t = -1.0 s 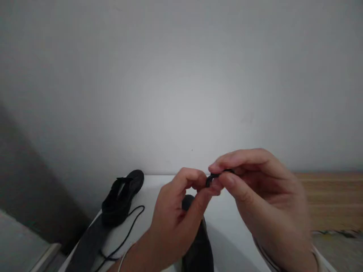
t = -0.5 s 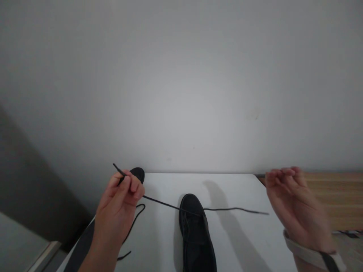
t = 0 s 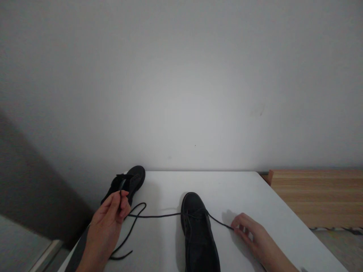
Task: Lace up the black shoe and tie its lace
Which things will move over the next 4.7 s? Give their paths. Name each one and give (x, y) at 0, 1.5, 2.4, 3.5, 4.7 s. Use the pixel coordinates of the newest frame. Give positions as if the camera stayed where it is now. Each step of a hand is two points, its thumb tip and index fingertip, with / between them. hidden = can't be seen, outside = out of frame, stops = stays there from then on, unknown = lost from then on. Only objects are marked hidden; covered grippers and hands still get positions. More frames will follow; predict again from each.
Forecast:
left hand: (123, 194)/(127, 194) (184, 218)/(186, 223) (184, 219)/(186, 223) (187, 224)/(191, 220) (185, 219)/(194, 216)
right hand: (236, 227)/(233, 232) (223, 217)/(223, 223) (219, 223)/(218, 226) (211, 229)/(205, 221) (211, 222)/(198, 218)

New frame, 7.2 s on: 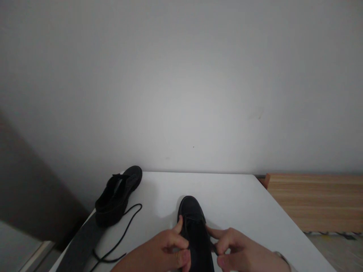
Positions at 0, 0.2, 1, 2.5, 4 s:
black shoelace: (195, 224) (193, 223) (202, 232) (193, 222) (194, 222)
right hand: (214, 264)/outside (213, 255)/(219, 269) (204, 223)/(199, 232) (213, 231)/(212, 238) (209, 250)/(196, 230)

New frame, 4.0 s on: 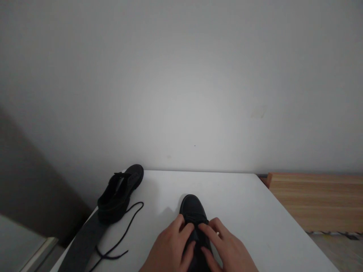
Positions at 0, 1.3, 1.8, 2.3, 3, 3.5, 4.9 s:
black shoelace: (195, 220) (201, 227) (202, 226) (199, 227) (195, 225) (192, 225) (195, 228)
left hand: (189, 243)/(196, 232) (190, 219)/(199, 221) (195, 218)/(200, 216) (209, 229)/(207, 235) (190, 226)/(190, 216) (155, 213)/(155, 214) (185, 236)/(185, 243)
right hand: (210, 248)/(197, 228) (223, 224)/(218, 228) (208, 229)/(205, 234) (205, 232)/(200, 233) (215, 214)/(210, 222) (229, 209)/(223, 214) (213, 241)/(208, 247)

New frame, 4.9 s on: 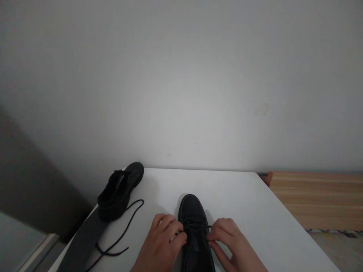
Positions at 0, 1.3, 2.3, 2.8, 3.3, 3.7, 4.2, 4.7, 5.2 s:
black shoelace: (196, 226) (196, 227) (194, 224) (192, 218) (193, 221) (198, 227) (197, 218) (196, 228) (198, 230)
left hand: (186, 234)/(186, 241) (188, 228)/(192, 238) (193, 228)/(196, 242) (198, 226)/(196, 245) (197, 226)/(197, 249) (195, 236)/(200, 239) (202, 246)/(205, 243) (186, 235)/(191, 236) (188, 230)/(190, 232)
right hand: (213, 239)/(208, 245) (203, 230)/(199, 237) (199, 224)/(193, 224) (191, 226)/(184, 224) (197, 223)/(195, 229) (203, 243)/(201, 252) (202, 232)/(193, 226) (208, 231)/(203, 237) (213, 233)/(213, 240)

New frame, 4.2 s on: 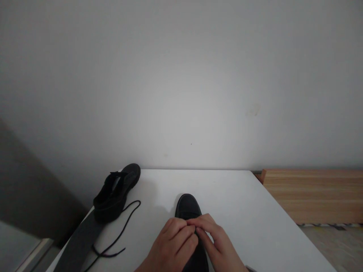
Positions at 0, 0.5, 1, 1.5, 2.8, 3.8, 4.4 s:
black shoelace: (191, 216) (190, 226) (192, 227) (199, 227) (196, 231) (192, 222) (191, 228)
left hand: (195, 242)/(198, 240) (180, 233)/(185, 233) (183, 228)/(185, 230) (196, 229)/(196, 228) (190, 239)/(191, 239) (194, 238)/(198, 239) (181, 234)/(184, 242)
right hand: (196, 229)/(187, 224) (201, 228)/(197, 234) (207, 230)/(207, 237) (205, 233)/(206, 240) (205, 242)/(200, 245) (197, 229)/(192, 232) (204, 236)/(199, 239)

